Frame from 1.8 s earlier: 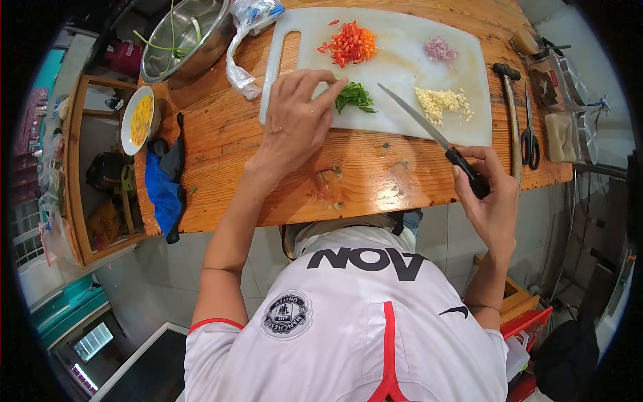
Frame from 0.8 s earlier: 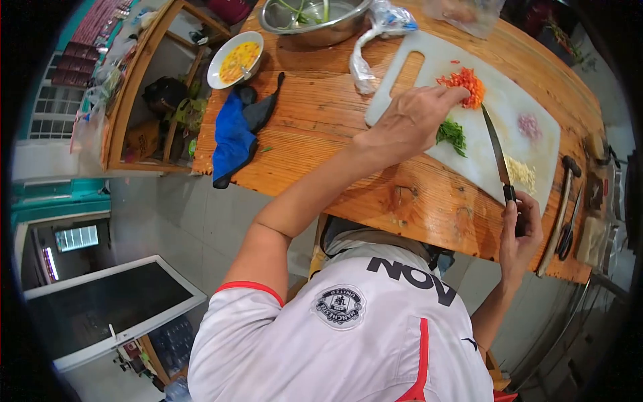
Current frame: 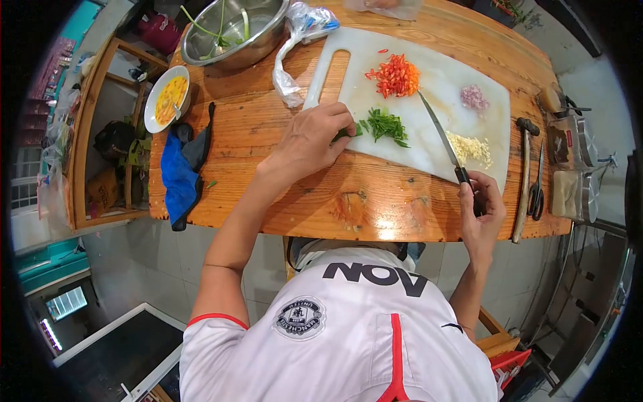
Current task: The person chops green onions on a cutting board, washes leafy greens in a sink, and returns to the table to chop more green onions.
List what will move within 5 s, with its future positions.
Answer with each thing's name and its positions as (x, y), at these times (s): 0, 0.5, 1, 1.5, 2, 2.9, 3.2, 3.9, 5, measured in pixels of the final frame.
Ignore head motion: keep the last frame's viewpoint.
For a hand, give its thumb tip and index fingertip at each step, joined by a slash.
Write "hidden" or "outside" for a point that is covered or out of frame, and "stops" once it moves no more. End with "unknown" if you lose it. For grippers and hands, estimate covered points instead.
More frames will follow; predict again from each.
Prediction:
black-handled kitchen knife: (452, 156) (449, 122) (428, 104) (419, 105) (419, 100) (429, 91) (431, 103) (419, 41) (378, 151)
left hand: (345, 139)/(346, 131) (348, 137)/(347, 126) (322, 136)/(320, 123) (323, 121)/(326, 105) (277, 129)/(276, 115) (137, 136)/(137, 136) (141, 135)/(139, 134) (143, 164)/(149, 171) (351, 141)/(350, 133)
right hand: (464, 183)/(467, 175) (472, 151)/(466, 125) (460, 114)/(447, 101) (451, 116)/(437, 103) (458, 110)/(439, 98) (462, 106)/(450, 88) (460, 115)/(455, 98) (442, 53)/(432, 39) (390, 191)/(387, 151)

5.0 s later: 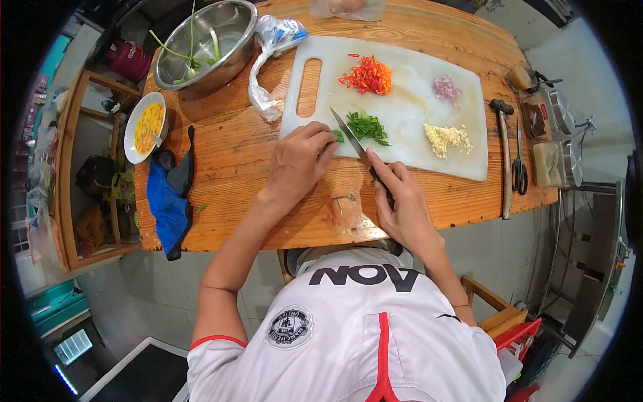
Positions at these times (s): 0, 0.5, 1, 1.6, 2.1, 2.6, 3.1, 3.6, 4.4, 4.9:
black-handled kitchen knife: (362, 153) (374, 156) (375, 157) (377, 156) (381, 155) (379, 159) (381, 156) (382, 157) (382, 165) (381, 157)
bunch of green onion stalks: (333, 137) (319, 142) (332, 138) hidden hidden hidden (339, 145) stops
left hand: (333, 147)/(332, 140) (327, 144)/(321, 139) (342, 141)/(341, 132) stops
right hand: (379, 190)/(370, 152) (389, 191)/(383, 154) (391, 195)/(385, 158) (396, 189)/(387, 154) (399, 192)/(390, 154) (400, 193)/(384, 157) (400, 190)/(393, 153) (401, 193)/(392, 154) (399, 200)/(389, 162) (399, 192)/(389, 154)

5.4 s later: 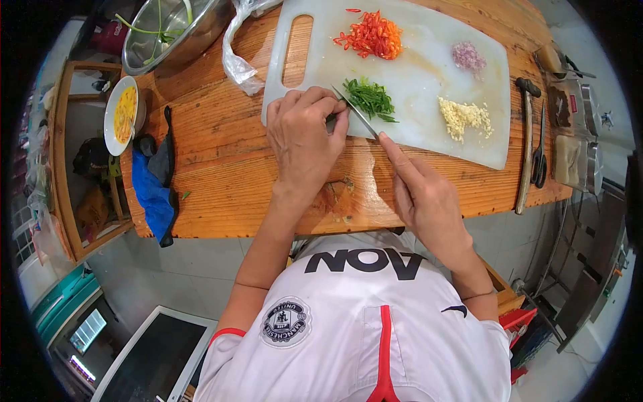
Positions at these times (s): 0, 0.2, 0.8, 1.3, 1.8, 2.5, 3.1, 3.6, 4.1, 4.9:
black-handled kitchen knife: (376, 136) (373, 136) (385, 135) (370, 131) (378, 137) (397, 142) (383, 147) (374, 136) (411, 163) (423, 156)
bunch of green onion stalks: (331, 119) (331, 119) (334, 119) (332, 121) (331, 121) (331, 122) (325, 120) (330, 119) (329, 114) (344, 108)
left hand: (342, 112)/(339, 110) (341, 113)/(338, 110) (344, 113)/(339, 112) (342, 115)/(339, 112) (343, 113)/(341, 110) (342, 113)/(340, 111) (339, 113)/(338, 111) (340, 114)/(339, 113) (340, 113)/(335, 113) (350, 137)/(390, 114)
right hand: (395, 182)/(383, 136) (396, 179)/(378, 136) (408, 181)/(399, 138) (390, 178)/(380, 136) (404, 177)/(394, 137) (419, 187)/(411, 146) (405, 189)/(397, 149) (393, 182)/(385, 142) (423, 203)/(419, 172) (448, 196)/(463, 182)

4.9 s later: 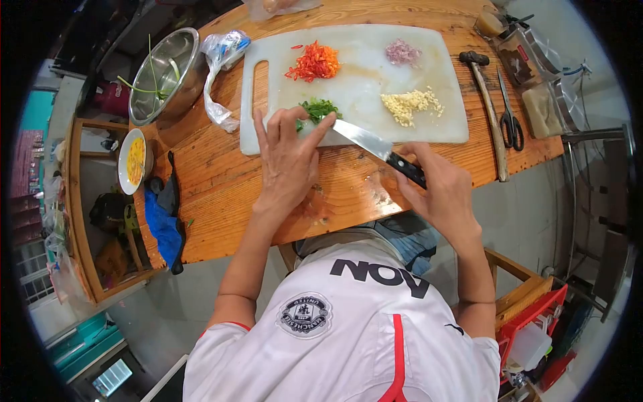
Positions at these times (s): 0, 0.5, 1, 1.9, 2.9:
black-handled kitchen knife: (380, 150) (384, 138) (380, 179) (379, 169) hidden
bunch of green onion stalks: (299, 126) (300, 121) (296, 126) (288, 134) hidden
left hand: (308, 147)/(332, 118) (291, 103)/(290, 101) (320, 59)/(322, 54) (263, 135)/(259, 145) (458, 244)/(446, 255)
right hand: (401, 172)/(407, 152) (420, 147)/(420, 125) (423, 180)/(417, 162) (557, 219)/(556, 216) (538, 264)/(535, 269)

